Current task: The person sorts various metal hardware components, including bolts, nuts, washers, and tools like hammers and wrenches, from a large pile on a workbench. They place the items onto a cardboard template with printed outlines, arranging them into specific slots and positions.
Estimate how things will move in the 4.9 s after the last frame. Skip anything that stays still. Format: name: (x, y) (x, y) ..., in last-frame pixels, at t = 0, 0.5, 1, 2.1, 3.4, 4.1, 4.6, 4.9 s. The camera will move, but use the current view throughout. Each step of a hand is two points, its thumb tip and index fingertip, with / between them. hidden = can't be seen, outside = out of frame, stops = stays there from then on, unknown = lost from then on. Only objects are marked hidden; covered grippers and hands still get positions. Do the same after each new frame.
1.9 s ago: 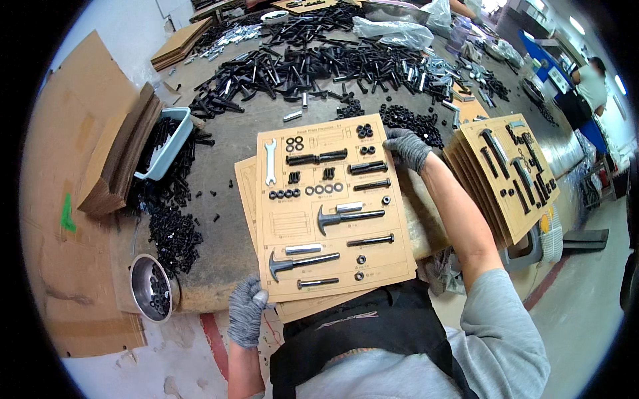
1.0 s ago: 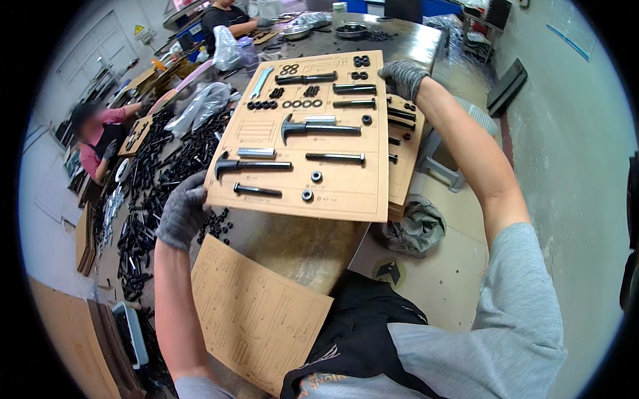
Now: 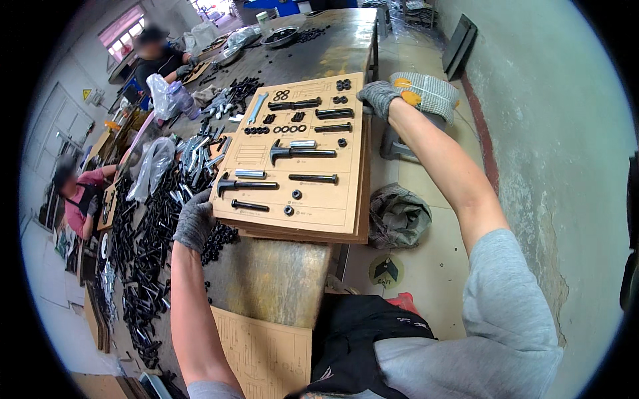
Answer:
cardboard template filled with hardware: (295, 155) (281, 176) stops
left hand: (212, 203)/(220, 185) (201, 289)/(198, 275) (241, 395)/(227, 393) (254, 393)/(235, 388) (224, 362)/(217, 360) stops
right hand: (358, 93)/(359, 93) (349, 136)/(344, 123) (243, 313)/(243, 299) (227, 348)/(225, 343) (182, 252)/(177, 243) (236, 342)/(234, 337) stops

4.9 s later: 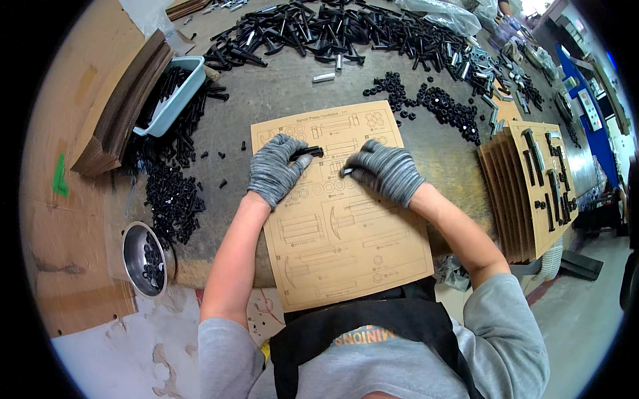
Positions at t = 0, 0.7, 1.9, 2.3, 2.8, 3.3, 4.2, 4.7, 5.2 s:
pair of long black bolts: (349, 171) (333, 152) (341, 147) stops
left hand: (307, 159)/(302, 147) (313, 159)/(306, 150) (202, 204)/(191, 197) (187, 187)/(183, 190) (186, 174)/(184, 177) (338, 180)/(329, 182) (324, 182)/(319, 178) (334, 179)/(329, 170) (323, 217)/(311, 202)
right hand: (353, 173)/(353, 160) (340, 154)/(337, 144) (375, 146)/(374, 140) (371, 161)/(369, 154) (392, 166)/(390, 159) (362, 187)/(361, 180) (349, 171)/(351, 169) (345, 160)/(347, 159) (349, 223)/(361, 212)

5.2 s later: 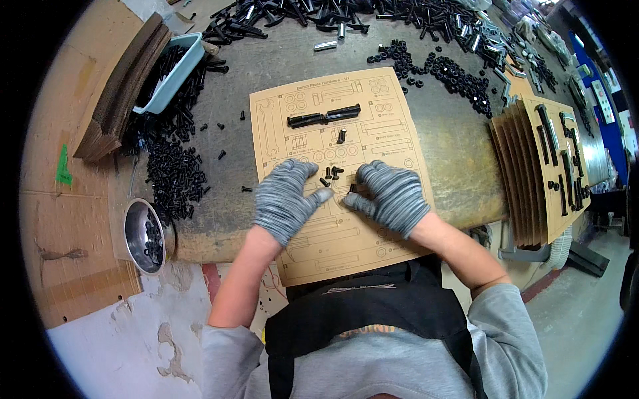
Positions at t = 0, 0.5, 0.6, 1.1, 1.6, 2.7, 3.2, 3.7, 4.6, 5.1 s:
handful of small black screws: (332, 176) (332, 176) (332, 176) (332, 176) (332, 176) (304, 143) (306, 143) (305, 144) (307, 144) (309, 140)
left hand: (324, 187)/(311, 171) (319, 154)/(310, 143) (325, 148)/(318, 137) (337, 145)/(334, 127) (338, 143)/(337, 129) (300, 152)/(294, 148) (246, 192)/(244, 181) (288, 149)/(281, 145) (305, 150)/(306, 135) (299, 145)/(298, 126)
right hand: (350, 193)/(364, 182) (352, 132)/(351, 126) (345, 131)/(342, 125) (351, 133)/(347, 125) (350, 132)/(348, 123) (307, 134)/(311, 130) (338, 179)/(347, 172) (309, 135)/(303, 128) (317, 141)/(309, 131) (328, 129)/(324, 125)

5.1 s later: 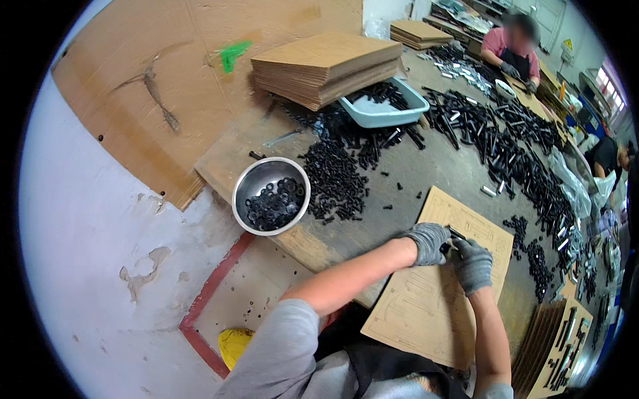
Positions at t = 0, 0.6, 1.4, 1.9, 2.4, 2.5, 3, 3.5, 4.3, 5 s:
flat silver wrench: hidden hidden (329, 148) (397, 212) (422, 263) (425, 258) (422, 252) (432, 262) (446, 257) (433, 222)
flat silver wrench: hidden hidden (318, 152) (377, 240) (389, 240) stops
left hand: (438, 247)/(444, 233) (305, 117)/(296, 109) (308, 165)/(310, 159) (371, 226)/(371, 215) (412, 250)/(421, 246) (417, 248)/(423, 250) (421, 252)/(424, 242) (425, 259)/(430, 261) (437, 259)/(435, 259) (424, 246)/(415, 231)
right hand: (458, 250)/(457, 245) (446, 283)/(447, 280) (421, 253)/(420, 246) (394, 212)/(393, 209) (429, 272)/(427, 253) (437, 267)/(434, 247) (448, 244)/(451, 249) (446, 259)/(451, 239) (449, 256)/(450, 239) (439, 202)/(436, 200)

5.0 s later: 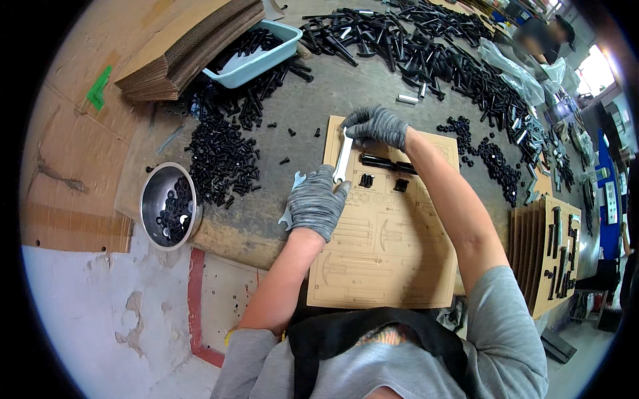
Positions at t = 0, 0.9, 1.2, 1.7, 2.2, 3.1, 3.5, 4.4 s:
long black bolt: hidden hidden hidden hidden (245, 101) (390, 235) (410, 202) (433, 186)
long black bolt: hidden hidden hidden hidden hidden (397, 242) (432, 220) (435, 191)
left hand: (346, 185)/(330, 172) (345, 181)/(331, 173) (347, 182)/(331, 173) (265, 100)/(243, 94) (258, 113)/(249, 100) (375, 244)/(372, 233) (399, 211)/(395, 203) (423, 190)/(426, 175)
right hand: (347, 132)/(344, 129) (354, 137)/(348, 129) (354, 138)/(348, 132) (395, 145)/(393, 125) (455, 207)/(453, 197) (414, 242)/(413, 232) (448, 225)/(449, 218) (447, 200)/(451, 191)

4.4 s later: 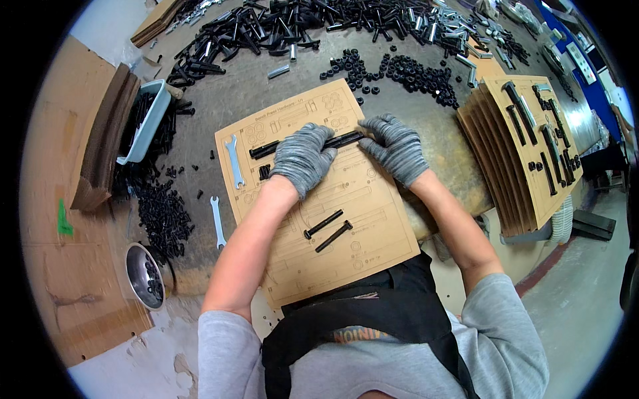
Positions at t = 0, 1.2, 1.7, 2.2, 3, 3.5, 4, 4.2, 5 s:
long black bolt: (333, 236) (361, 175) (354, 161) stops
long black bolt: (323, 224) (323, 224) (323, 224) (320, 237) (314, 281) stops
silver metal spacer tube: (279, 72) (279, 72) (279, 72) (279, 72) (279, 72) (303, 118) (333, 177) (329, 189) (341, 197)
left hand: (330, 149)/(326, 132) (324, 177)/(320, 167) (337, 169)/(333, 161) (271, 222)/(272, 213) (256, 235)/(250, 221) unknown
right hand: (363, 143)/(365, 131) (380, 172)/(379, 163) (372, 160)/(372, 147) (336, 237)/(331, 229) (350, 179)/(348, 166) (289, 76)/(277, 67) (329, 175)/(329, 166) (331, 198)/(335, 190) (296, 34)/(309, 31)

